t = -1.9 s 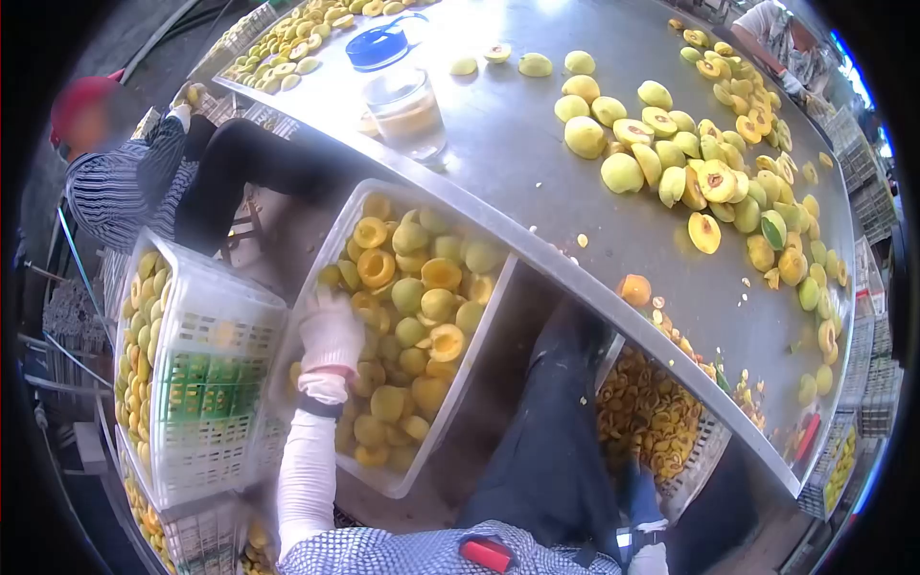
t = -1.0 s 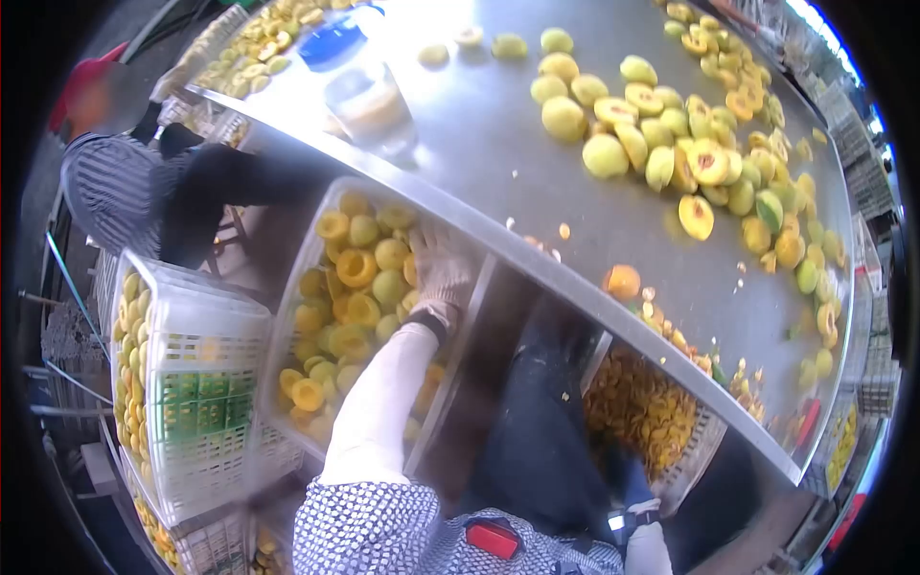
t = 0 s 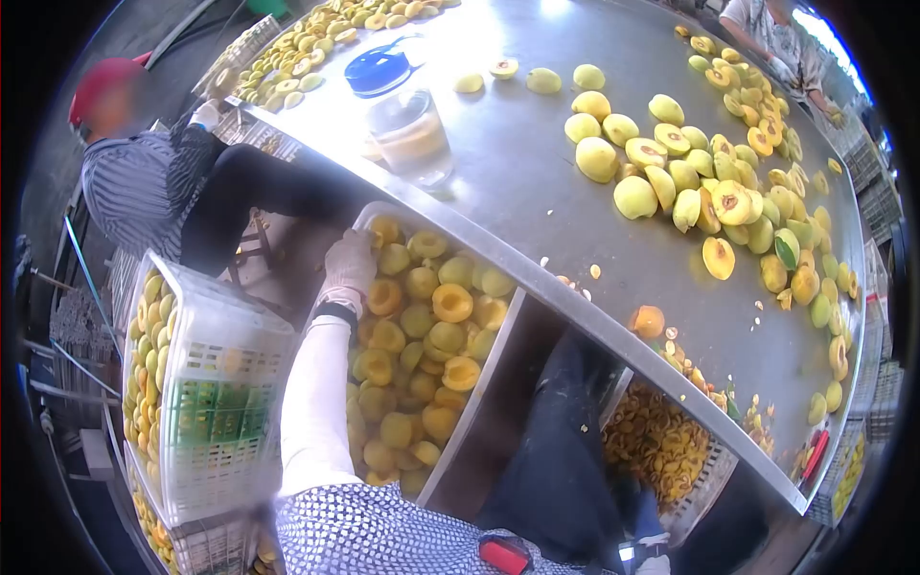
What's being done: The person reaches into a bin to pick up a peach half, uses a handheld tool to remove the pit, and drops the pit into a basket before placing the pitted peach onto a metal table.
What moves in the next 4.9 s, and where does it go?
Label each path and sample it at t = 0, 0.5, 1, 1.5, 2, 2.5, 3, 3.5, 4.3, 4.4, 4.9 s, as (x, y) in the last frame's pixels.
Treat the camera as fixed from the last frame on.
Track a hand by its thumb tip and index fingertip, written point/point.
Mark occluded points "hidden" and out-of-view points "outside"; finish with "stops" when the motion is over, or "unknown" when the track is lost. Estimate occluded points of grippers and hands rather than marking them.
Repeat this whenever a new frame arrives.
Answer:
left hand: (374, 247)/(370, 237) (379, 227)/(370, 221) (406, 254)/(399, 229) (385, 364)/(377, 335) (355, 335)/(342, 307) (423, 401)/(407, 368) (434, 451)/(419, 417) (361, 399)/(342, 377) (487, 333)/(467, 302) (482, 331)/(462, 299) (386, 289)/(376, 264)

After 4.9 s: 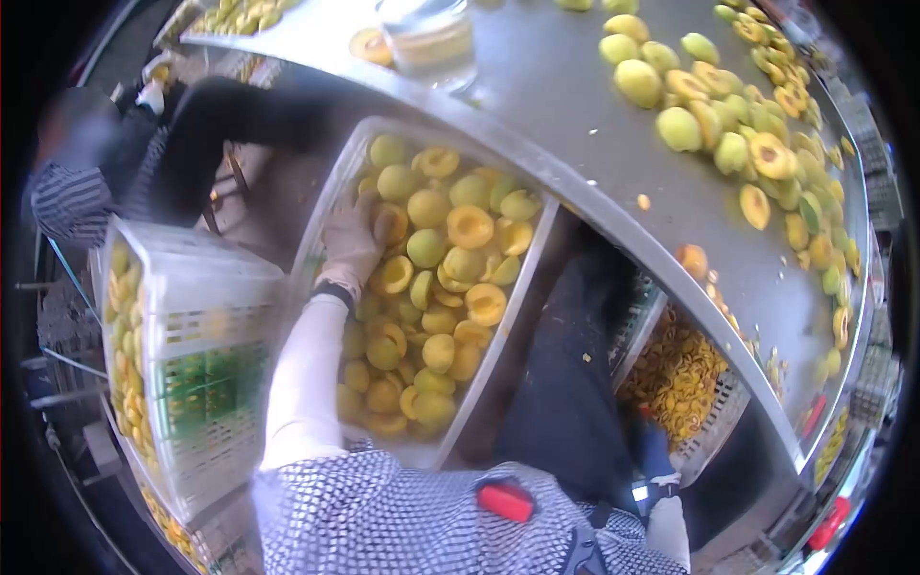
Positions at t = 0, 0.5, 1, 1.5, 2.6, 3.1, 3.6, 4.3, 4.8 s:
red-handled pitting tool: hidden hidden (652, 411) (657, 419) (734, 452) (739, 445) (730, 448) (712, 442) (704, 439)
left hand: (388, 216)/(374, 189) (476, 355)/(469, 329) (379, 357)/(354, 324) (385, 289)/(371, 261) (760, 407)/(757, 395) (744, 453)/(748, 415) (731, 431)/(731, 407) (751, 420)/(750, 401) (752, 418)/(750, 412)
right hand: (643, 417)/(639, 418) (642, 416)/(636, 419) (645, 413)/(640, 420) (658, 422)/(648, 429) (734, 461)/(708, 471) (730, 456)/(719, 444) (722, 461)/(710, 456) (712, 451)/(696, 438) (705, 449)/(683, 439)

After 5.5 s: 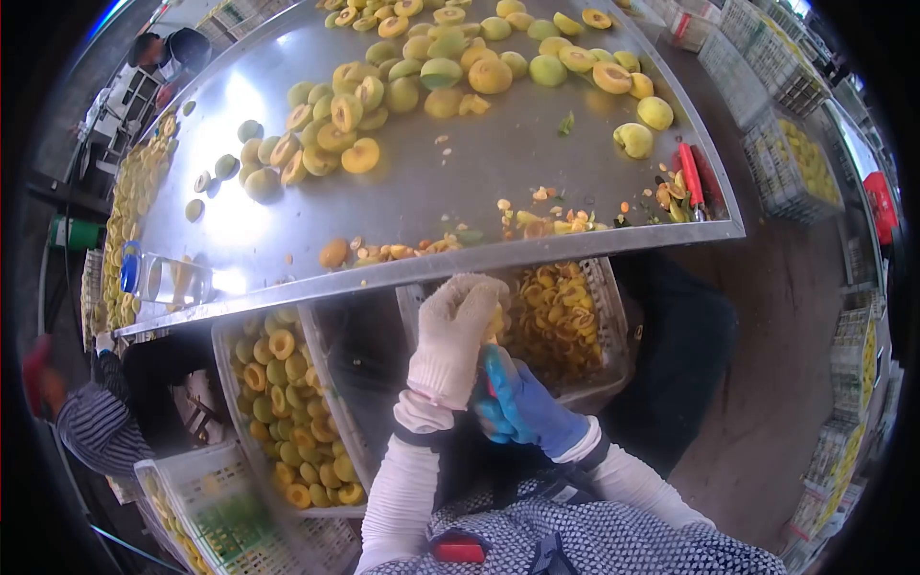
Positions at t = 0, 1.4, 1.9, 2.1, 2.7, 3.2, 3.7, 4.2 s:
red-handled pitting tool: (492, 371) (526, 343) (533, 343) (524, 343) (518, 345) (526, 376) (502, 355) (501, 386)
peach half: (494, 319) (272, 425) hidden hidden hidden hidden hidden hidden
peach half: (295, 167) (295, 167) (295, 167) (295, 167) (281, 142) (429, 328) (485, 326) (509, 343)
left hand: (493, 292)/(504, 294) (269, 426)/(256, 407) (270, 458)/(262, 454) (249, 436)/(245, 435) (311, 171)/(287, 151) (428, 320)/(419, 288) (454, 306)/(475, 294) (495, 304)/(525, 326)
right hand: (492, 349)/(475, 391) (527, 345)/(533, 375) (541, 348)/(542, 373) (525, 346)/(528, 379) (521, 353)/(522, 374) (532, 364)/(516, 410) (504, 357)/(501, 389) (511, 370)/(506, 425)

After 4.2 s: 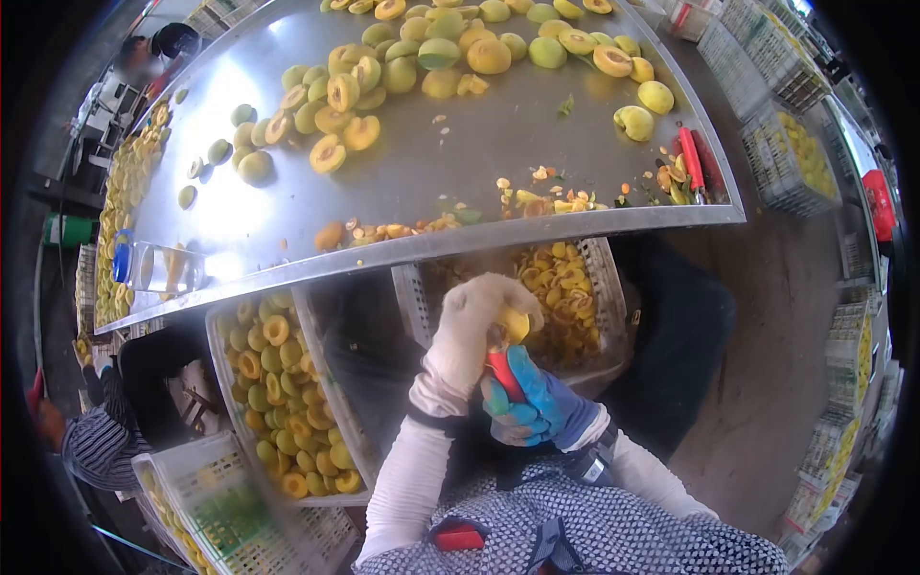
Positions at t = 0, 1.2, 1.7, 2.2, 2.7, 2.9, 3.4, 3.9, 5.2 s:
red-handled pitting tool: (502, 368) (514, 280) (520, 268) (511, 287) (514, 304) (515, 307) (511, 308) (504, 355) (459, 276)
peach half: (328, 152) (355, 178) (477, 297) (485, 276) (487, 285) (491, 283) (493, 283) (515, 307) hidden
left hand: (496, 282)/(526, 306) (366, 185)/(353, 157) (414, 273)/(469, 245) (450, 264)/(490, 262) (449, 262)/(487, 255) (460, 261)/(490, 253) (469, 261)/(492, 257) (512, 272)/(532, 302) (362, 191)/(346, 161)
right hand: (512, 351)/(508, 408) (494, 314)/(486, 311) (497, 296)/(498, 263) (502, 308)/(515, 282) (511, 316)/(496, 325) (508, 319)/(495, 317) (512, 316)/(493, 324) (520, 334)/(504, 395) (465, 294)/(446, 321)

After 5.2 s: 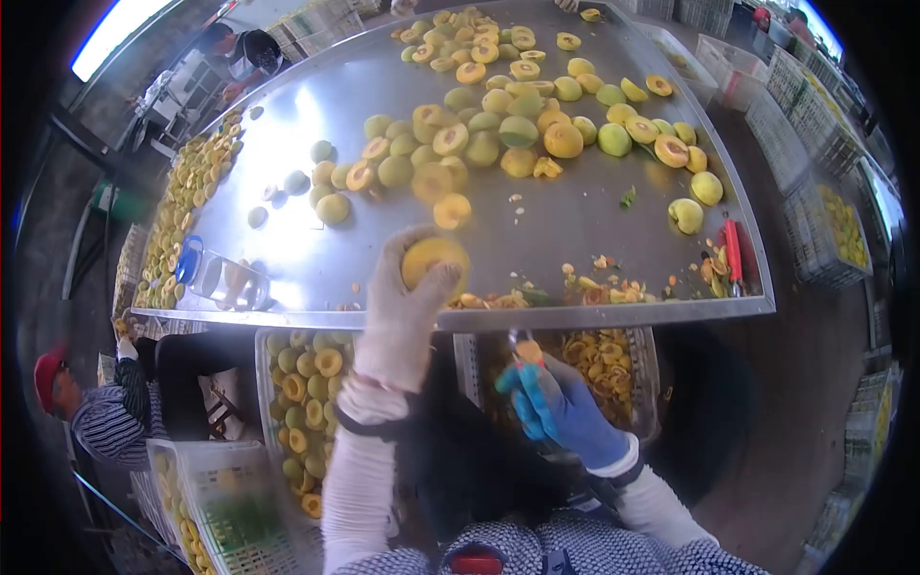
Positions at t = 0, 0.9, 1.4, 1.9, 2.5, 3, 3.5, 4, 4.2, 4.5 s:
red-handled pitting tool: (526, 352) (542, 377) (542, 403) (546, 415) (554, 416) (557, 420) (579, 421) (577, 401) (574, 407) (605, 334)
peach half: (434, 267) (537, 349) (545, 356) (552, 373) (558, 369) (570, 381) (561, 372) hidden hidden hidden
peach half: (451, 211) (451, 211) (451, 211) (451, 211) (451, 211) (451, 211) (451, 211) (451, 211) (460, 206) (525, 268)
left hand: (456, 270)/(440, 237) (517, 331)/(534, 318) (544, 332)/(562, 338) (554, 343)/(569, 357) (572, 364)/(586, 364) (553, 336)/(586, 369) (515, 329)/(570, 342) (385, 284)/(370, 271) (454, 204)/(431, 186) (519, 278)/(518, 248)
right hand: (530, 369)/(508, 389) (541, 385)/(525, 390) (560, 384)/(531, 435) (563, 394)/(538, 443) (567, 397)/(548, 450) (563, 411)/(545, 443) (582, 428)/(571, 421) (579, 414)/(584, 401) (570, 410)/(577, 399) (591, 365)/(575, 351)

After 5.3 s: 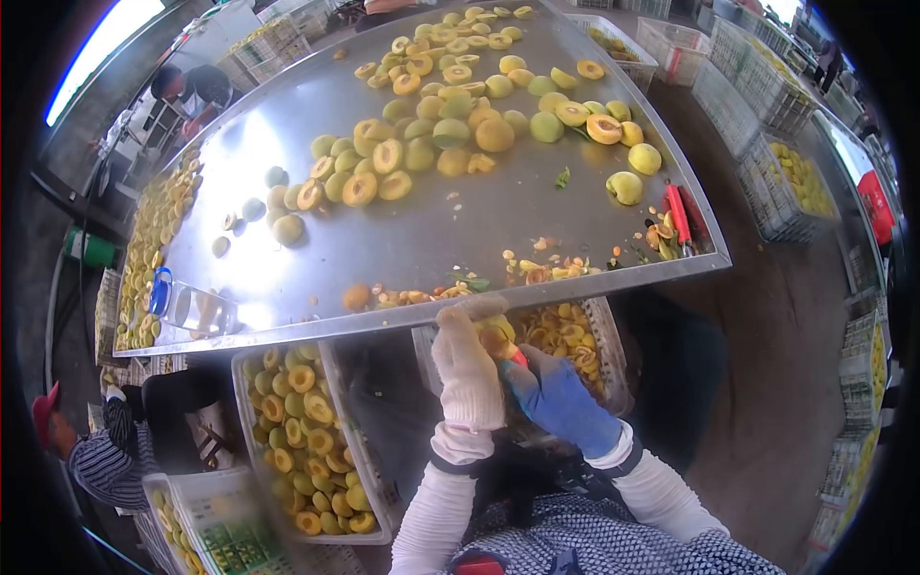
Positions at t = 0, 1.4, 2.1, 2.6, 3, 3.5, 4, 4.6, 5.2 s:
red-handled pitting tool: (515, 356) (529, 352) (498, 361) (501, 360) (502, 400) (532, 394) (512, 363) (495, 324) (525, 356)
peach half: (395, 185) (407, 178) (465, 335) (496, 333) (504, 354) (468, 351) hidden hidden hidden
peach half: (359, 188) (359, 188) (359, 188) (359, 188) (359, 188) (359, 188) (359, 188) (424, 269) (493, 330)
left hand: (441, 307)/(498, 309) (414, 180)/(395, 168) (429, 322)/(459, 301) (472, 312)/(504, 318) (474, 306)/(509, 337) (419, 307)/(478, 340) (338, 214)/(322, 207) (440, 283)/(413, 239) (456, 318)/(482, 291)
right hand: (502, 367)/(504, 367) (531, 353)/(522, 387) (493, 374)/(494, 371) (497, 368)/(487, 398) (499, 377)/(496, 422) (541, 378)/(527, 431) (510, 367)/(510, 392) (492, 347)/(471, 349) (517, 367)/(502, 358)

